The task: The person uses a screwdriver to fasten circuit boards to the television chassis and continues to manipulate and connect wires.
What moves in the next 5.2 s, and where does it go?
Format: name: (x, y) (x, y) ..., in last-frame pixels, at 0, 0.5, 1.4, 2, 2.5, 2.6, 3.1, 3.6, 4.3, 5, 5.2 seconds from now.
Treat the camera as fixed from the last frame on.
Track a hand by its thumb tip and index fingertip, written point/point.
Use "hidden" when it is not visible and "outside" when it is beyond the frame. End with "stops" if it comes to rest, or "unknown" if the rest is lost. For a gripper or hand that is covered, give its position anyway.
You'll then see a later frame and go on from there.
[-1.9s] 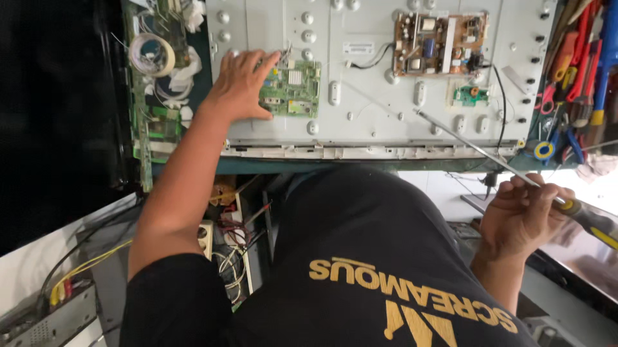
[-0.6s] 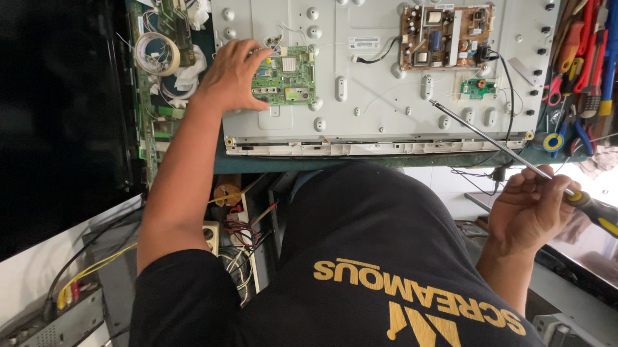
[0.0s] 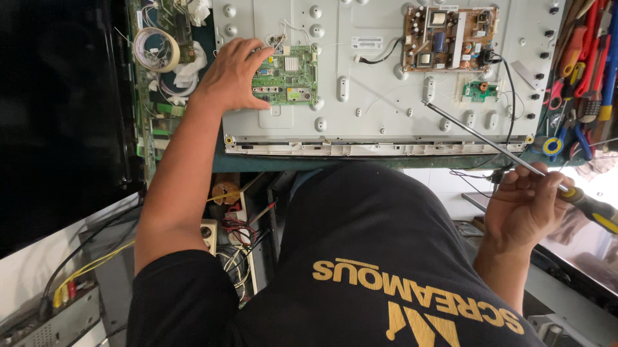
yellow and black screwdriver: (534, 171) (531, 169) (531, 161) (483, 39) (385, 8) (381, 8) (347, 3) outside outside outside outside
large green circuit board: (278, 76) (288, 70) (288, 70) (266, 66) (253, 75) (252, 75) (253, 75) (248, 80) (246, 82) (248, 78) (249, 76)
left hand: (267, 113)/(271, 54) (302, 56)/(302, 50) (347, 76)/(328, 82) (304, 102)/(292, 84) (296, 108)/(302, 95) (296, 107)/(302, 96) (295, 109)/(302, 95) (300, 118)/(304, 96) (214, 67)/(219, 53) (224, 75)/(226, 65) (224, 75)/(224, 65)
right hand: (559, 181)/(559, 185) (552, 180)/(556, 184) (553, 171)/(558, 176) (435, 40)/(456, 42) (352, 22)/(359, 25) (350, 23)/(355, 25) (316, 19)/(345, 30) (323, 7)/(320, 5) (314, 7)/(329, 11) (319, 7)/(330, 8) (322, 7)/(327, 3)

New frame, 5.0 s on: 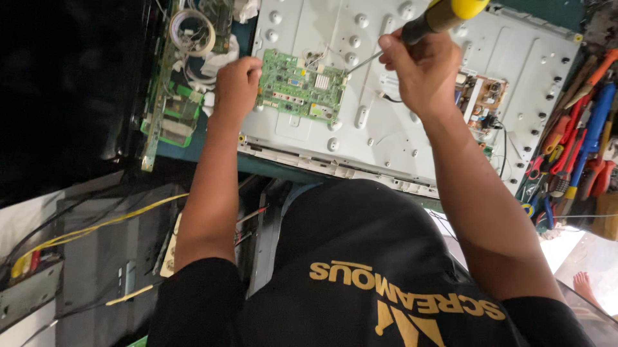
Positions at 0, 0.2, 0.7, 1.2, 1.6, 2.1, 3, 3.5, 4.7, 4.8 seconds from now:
yellow and black screwdriver: (412, 33) (410, 31) (411, 30) (410, 34) (405, 35) outside outside (540, 54) (511, 211) (506, 216)
left hand: (259, 72)/(264, 64) (260, 72)/(262, 62) (260, 75)/(262, 67) (262, 80)/(262, 71) (259, 80)/(260, 72) (263, 82)/(260, 75) (265, 89)/(260, 83) (325, 42)/(328, 35) (367, 175)/(367, 173) (358, 182)/(357, 181)
right hand: (386, 43)/(392, 46) (389, 44)/(392, 41) (399, 41)/(408, 28) (388, 36)/(414, 36) (386, 44)/(405, 34) outside outside (534, 69)/(564, 69) (527, 228)/(541, 216) (517, 232)/(530, 219)

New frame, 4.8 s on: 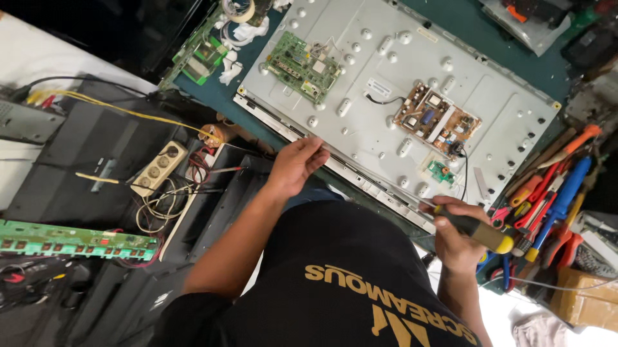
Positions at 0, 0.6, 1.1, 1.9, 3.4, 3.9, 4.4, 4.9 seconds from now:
yellow and black screwdriver: (432, 206) (363, 111) (278, 17) outside outside outside outside (278, 11)
left hand: (319, 146)/(320, 148) (297, 112)/(303, 120) (300, 116)/(290, 86) (301, 117)/(292, 89) (222, 67)/(228, 60) (256, 35)/(261, 31) (249, 35)/(258, 33) (256, 53)/(259, 47)
right hand: (437, 223)/(452, 215) (351, 129)/(365, 128) (275, 37)/(280, 36) (242, 21)/(256, 16) (238, 14)/(246, 13) (235, 7)/outside (222, 6)/(233, 1) (251, 29)/(268, 12)

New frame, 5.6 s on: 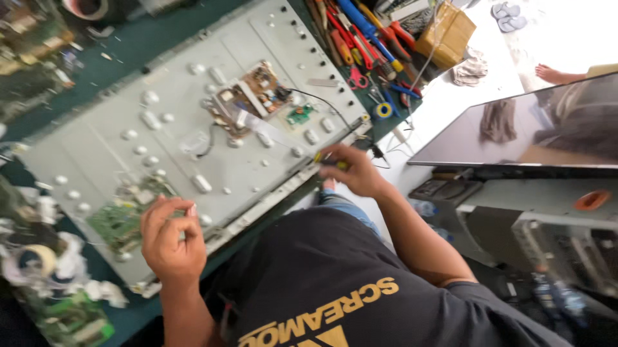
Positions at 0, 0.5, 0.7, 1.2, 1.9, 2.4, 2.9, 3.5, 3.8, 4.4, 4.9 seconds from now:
yellow and black screwdriver: (317, 159) (385, 74) (374, 56) (364, 52) (373, 56) stops
thin white wire: hidden hidden hidden hidden hidden hidden hidden (224, 161) (203, 157) (170, 171) (169, 169)
left hand: (192, 210)/(197, 238) (295, 241)/(300, 234) (307, 248)/(303, 249) (340, 250)/(345, 251) (192, 186)/(191, 181) (187, 173)/(184, 173) (189, 184)/(185, 181) (197, 177)/(193, 175) (198, 172)/(194, 170) (167, 176)/(163, 174) (163, 173)/(160, 173)
right hand: (322, 175)/(322, 157) (393, 92)/(401, 78) (382, 74)/(387, 52) (377, 81)/(375, 61) (370, 156)/(374, 159) (348, 219)/(346, 213) (257, 169)/(248, 161) (226, 161)/(229, 156) (222, 165)/(225, 162) (345, 77)/(342, 75) (393, 104)/(393, 102)

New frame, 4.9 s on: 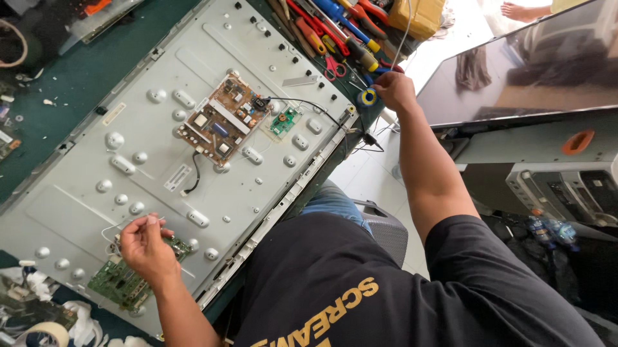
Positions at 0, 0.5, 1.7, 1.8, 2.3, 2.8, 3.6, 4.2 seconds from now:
blue-handled wire cutters: (380, 73) hidden (152, 209) (152, 209) (152, 207) (150, 196) (240, 170) (297, 180)
thin white wire: (156, 217) hidden (130, 219) (127, 218) (128, 215) (123, 210) hidden hidden
left hand: (152, 223)/(148, 224) (142, 228)/(130, 234) (129, 222)/(130, 217) (129, 221)/(131, 217) (129, 219)/(133, 215) (128, 215)/(135, 213) (120, 215)/(108, 211) (208, 199)/(206, 200)
right hand: (373, 90)/(373, 88) (399, 75)/(403, 74) (157, 217)/(171, 205) (157, 217)/(172, 205) (155, 215)/(172, 205) (152, 203)/(182, 197) (251, 156)/(275, 174) (296, 187)/(306, 197)

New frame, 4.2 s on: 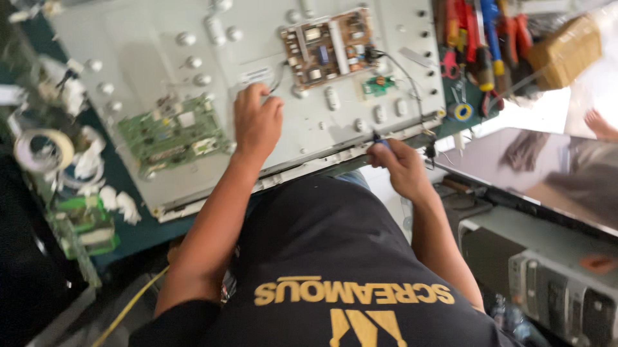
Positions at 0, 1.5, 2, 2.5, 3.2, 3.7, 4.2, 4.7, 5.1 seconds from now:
blue-handled wire cutters: (382, 144) (349, 129) (350, 129) (347, 128) (342, 143) (339, 153) (290, 138) stops
thin white wire: hidden (328, 118) (327, 118) (326, 116) hidden hidden (273, 108) (274, 107) (267, 101)
left hand: (281, 113)/(279, 113) (325, 126)/(325, 123) (324, 127)/(325, 124) (324, 128)/(325, 125) (330, 126)/(330, 127) (283, 102)/(284, 102) (272, 112)/(270, 111) (271, 110)/(267, 104) (258, 108)/(259, 106)
right hand: (375, 150)/(374, 165) (340, 137)/(344, 135) (342, 139)/(353, 140) (340, 139)/(354, 144) (410, 102)/(400, 102) (338, 165)/(340, 157) (289, 156)/(294, 138) (282, 115)/(281, 112) (279, 109)/(280, 105)

